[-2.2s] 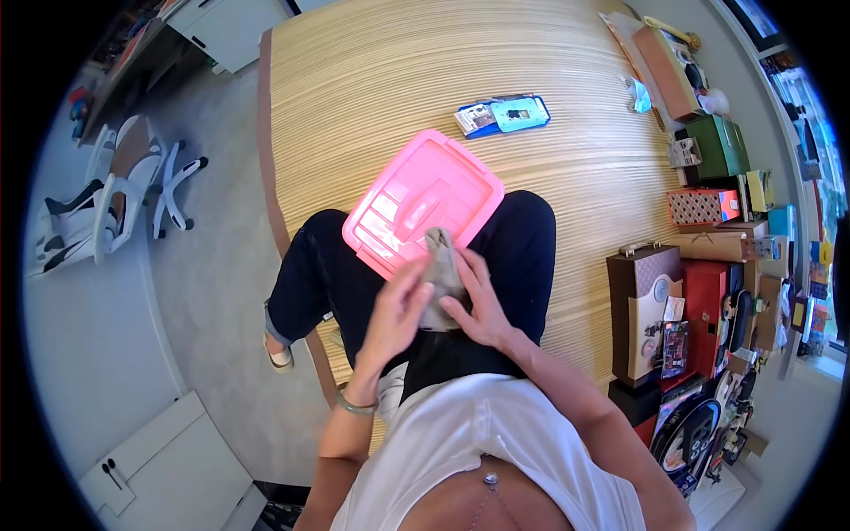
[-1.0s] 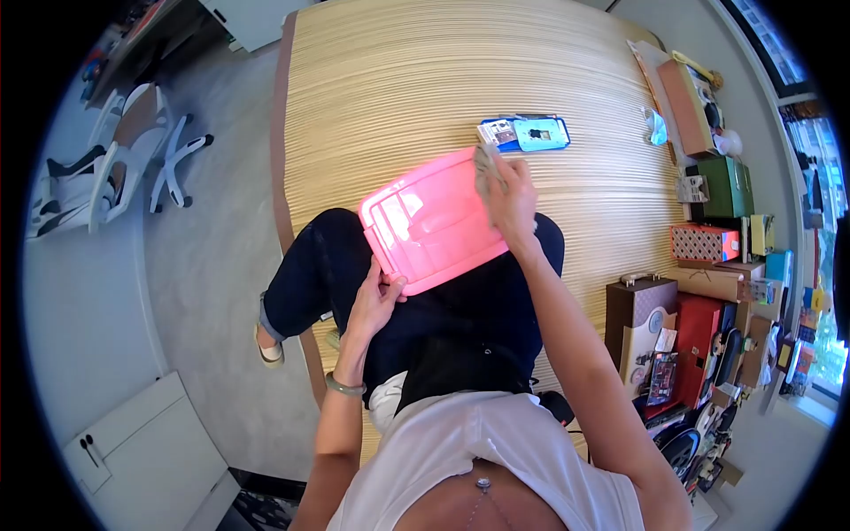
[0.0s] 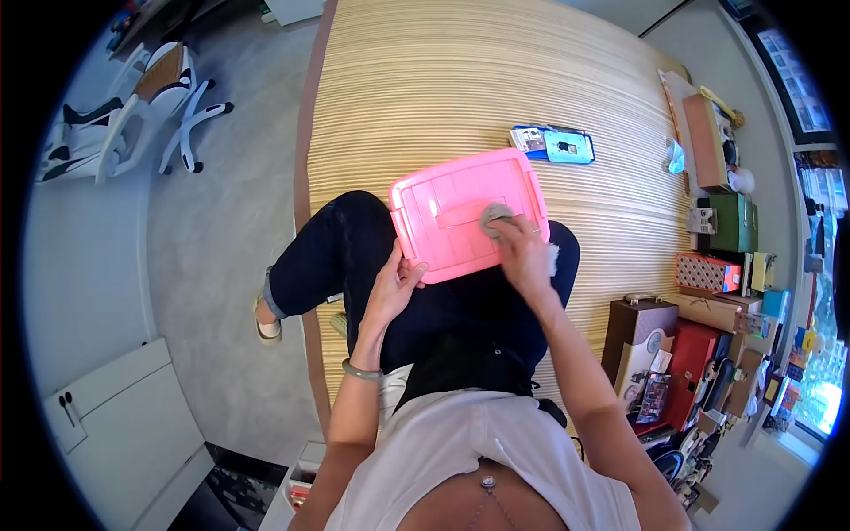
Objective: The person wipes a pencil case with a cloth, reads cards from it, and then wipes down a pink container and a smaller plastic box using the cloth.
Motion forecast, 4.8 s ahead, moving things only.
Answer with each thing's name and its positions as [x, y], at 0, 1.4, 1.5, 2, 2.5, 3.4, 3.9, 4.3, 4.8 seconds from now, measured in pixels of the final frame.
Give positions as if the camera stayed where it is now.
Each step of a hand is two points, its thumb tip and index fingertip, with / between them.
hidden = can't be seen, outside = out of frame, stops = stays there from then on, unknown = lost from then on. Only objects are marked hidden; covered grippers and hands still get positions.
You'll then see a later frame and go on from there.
gray cloth: [501, 222] [493, 194] [480, 203] [511, 182] [484, 185] [446, 251] [434, 218] [430, 215] [456, 246]
right hand: [496, 244]/[484, 231] [489, 211]/[474, 184] [481, 219]/[461, 197] [506, 209]/[491, 182] [499, 200]/[478, 181] [460, 269]/[430, 253] [433, 232]/[418, 218] [442, 241]/[418, 223] [473, 265]/[448, 261]

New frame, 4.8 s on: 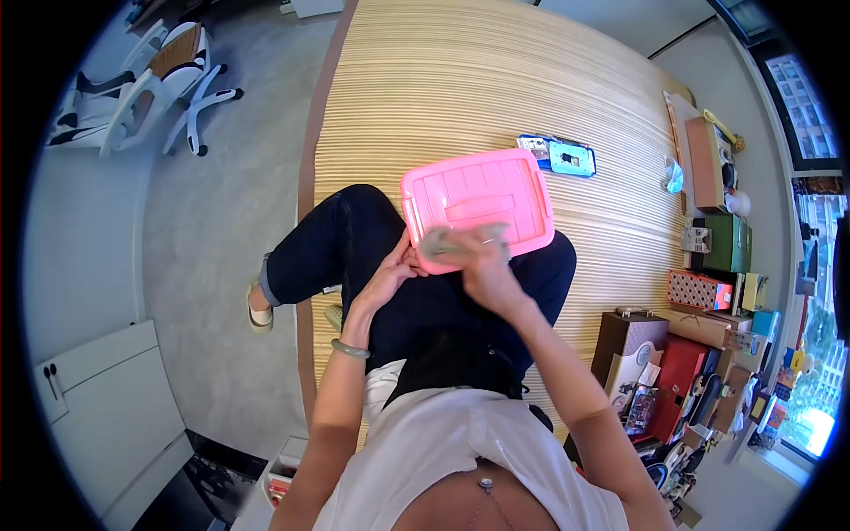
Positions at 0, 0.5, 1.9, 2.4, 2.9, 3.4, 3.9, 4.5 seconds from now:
pink plastic container with lid: [477, 210] [475, 210] [479, 198] [481, 191] [479, 194] [478, 190] [477, 188] [474, 213]
gray cloth: [458, 243] [530, 227] [558, 253] [480, 238] [531, 204] [534, 185] [520, 199] [539, 194]
left hand: [416, 273]/[415, 225] [432, 266]/[418, 222] [430, 256]/[457, 218] [441, 235]/[444, 198] [453, 236]/[449, 202] [453, 237]/[447, 202] [453, 237]/[447, 203] [415, 270]/[444, 234]
right hand: [474, 263]/[450, 257] [530, 258]/[515, 253] [571, 263]/[577, 244] [455, 264]/[454, 240] [499, 223]/[515, 198] [495, 200]/[512, 175] [489, 209]/[499, 183] [549, 208]/[526, 199]

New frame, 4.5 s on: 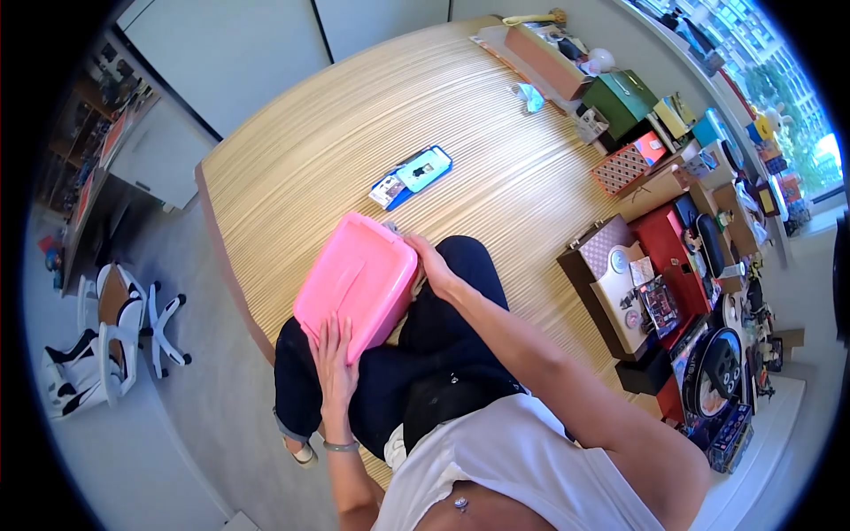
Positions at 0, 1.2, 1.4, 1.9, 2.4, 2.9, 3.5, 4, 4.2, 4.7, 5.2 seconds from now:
pink plastic container with lid: [357, 285] [346, 287] [329, 283] [327, 284] [321, 281] [339, 291] [339, 279] [341, 280] [338, 282] [346, 283] [336, 283]
gray cloth: [394, 230] [402, 295] [394, 264] [389, 266] [376, 271] [387, 262] [388, 280] [375, 262] [381, 260] [370, 223] [387, 260]
left hand: [353, 355]/[347, 318] [375, 302]/[358, 275] [367, 290]/[349, 266] [353, 290]/[341, 268] [338, 291]/[327, 270] [374, 328]/[367, 300] [378, 329]/[356, 286] [370, 332]/[341, 295] [373, 329]/[342, 290] [373, 328]/[341, 290] [382, 335]/[353, 296]
right hand: [407, 234]/[391, 240] [386, 327]/[383, 295] [379, 298]/[372, 265] [367, 294]/[370, 257] [360, 303]/[357, 269] [398, 268]/[382, 266] [374, 298]/[378, 287] [358, 276]/[360, 243] [365, 288]/[366, 259] [364, 235]/[367, 222] [372, 288]/[372, 263]

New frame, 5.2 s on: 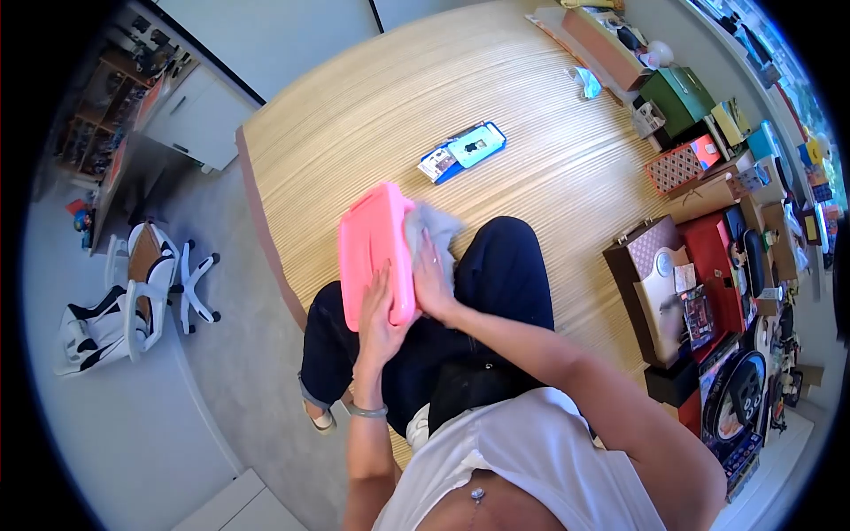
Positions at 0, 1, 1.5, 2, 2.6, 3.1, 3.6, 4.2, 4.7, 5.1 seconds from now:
pink plastic container with lid: [379, 255] [425, 284] [420, 290] [427, 298] [447, 292] [450, 308] [442, 293] [438, 288] [432, 281] [431, 279]
gray cloth: [433, 235] [457, 213] [452, 219] [404, 240] [481, 239] [414, 231] [499, 248] [425, 250] [412, 244] [478, 294]
left hand: [421, 312]/[395, 270] [391, 265]/[372, 262] [417, 292]/[391, 287] [432, 312]/[405, 306] [416, 308]/[393, 304] [423, 318]/[399, 309] [414, 303]/[393, 298] [388, 247]/[397, 246] [388, 226]/[401, 236] [384, 228]/[396, 233]
right hand: [415, 262]/[417, 236] [452, 234]/[454, 209] [451, 250]/[441, 240] [422, 261]/[401, 256] [490, 249]/[479, 241] [399, 263]/[381, 259] [511, 258]/[495, 251] [427, 282]/[420, 259] [409, 271]/[398, 254] [484, 314]/[461, 311]

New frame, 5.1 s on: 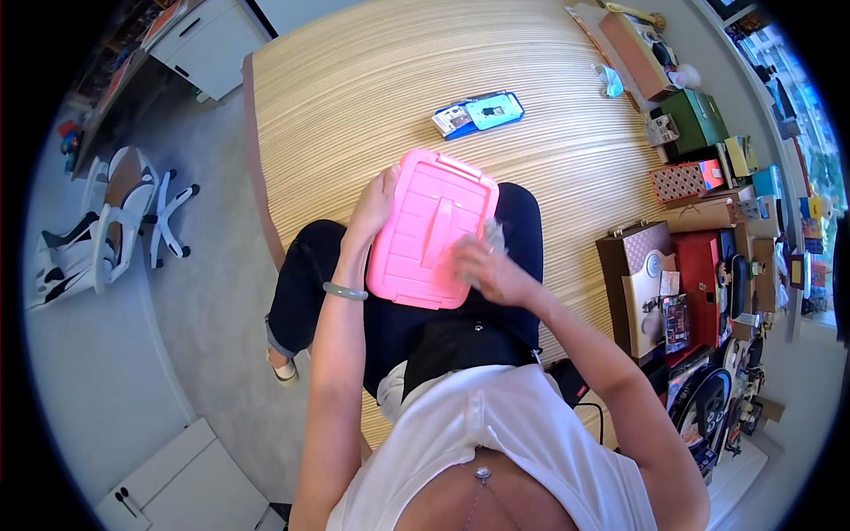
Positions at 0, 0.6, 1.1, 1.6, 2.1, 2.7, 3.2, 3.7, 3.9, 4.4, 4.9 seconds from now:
pink plastic container with lid: [432, 230] [433, 229] [430, 230] [431, 232] [435, 229] [432, 231] [430, 229] [434, 228] [435, 228] [434, 199] [614, 126]
gray cloth: [478, 252] [442, 291] [453, 283] [452, 290] [489, 196] [478, 205] [418, 191] [488, 222] [494, 186] [533, 262] [562, 256]
left hand: [394, 167]/[403, 177] [395, 168]/[408, 176] [394, 167]/[404, 178] [390, 169]/[400, 180] [407, 211]/[393, 211] [400, 210]/[389, 211] [365, 203]/[387, 203] [410, 231]/[389, 219] [410, 230]/[391, 222] [399, 204]/[389, 198] [599, 117]/[590, 115]
right hand: [480, 275]/[458, 267] [447, 291]/[432, 274] [461, 304]/[449, 303] [461, 309]/[457, 308] [477, 226]/[475, 211] [468, 233]/[468, 198] [416, 215]/[410, 193] [490, 237]/[489, 237] [491, 202]/[488, 194] [553, 277]/[550, 270] [553, 269]/[560, 254]

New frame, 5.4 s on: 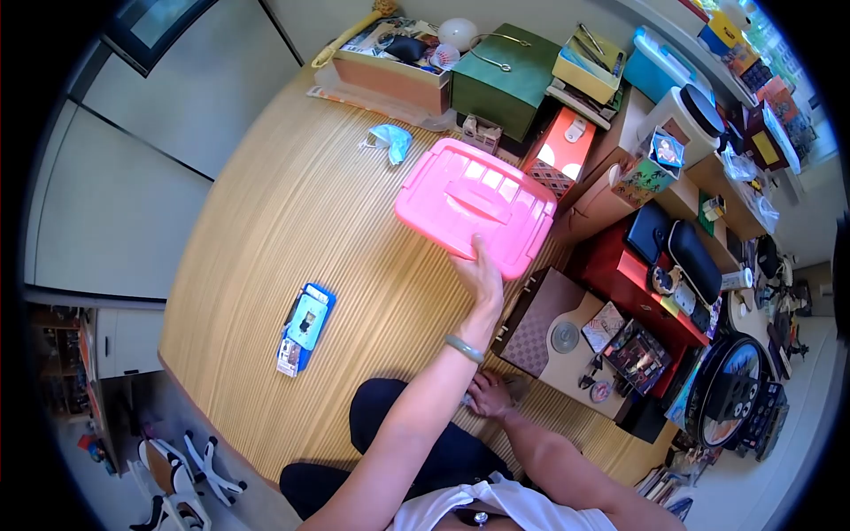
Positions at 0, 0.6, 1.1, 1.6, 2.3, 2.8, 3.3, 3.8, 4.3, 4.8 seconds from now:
pink plastic container with lid: [475, 207] [481, 218] [493, 222] stops
gray cloth: [486, 392] [484, 391] [464, 384] [463, 384] [459, 384] [458, 385] [456, 382] [458, 381] [457, 381] [475, 394]
blue pencil case with cards: [304, 328] [304, 328] [304, 328] [307, 323] [490, 208] [515, 197] stops
small patterned card box: [603, 325] [603, 325] [603, 325] [603, 325] [603, 325] [603, 325] [603, 325] [612, 319] [604, 320] [548, 309]
left hand: [476, 235]/[460, 232] [485, 249]/[472, 241] [440, 295]/[389, 273] [324, 335]/[291, 311] [470, 210]/[510, 182] [501, 228]/[541, 172] [532, 291]/[550, 252] [631, 359]/[629, 329] [632, 357]/[625, 330] [575, 313]/[572, 296]

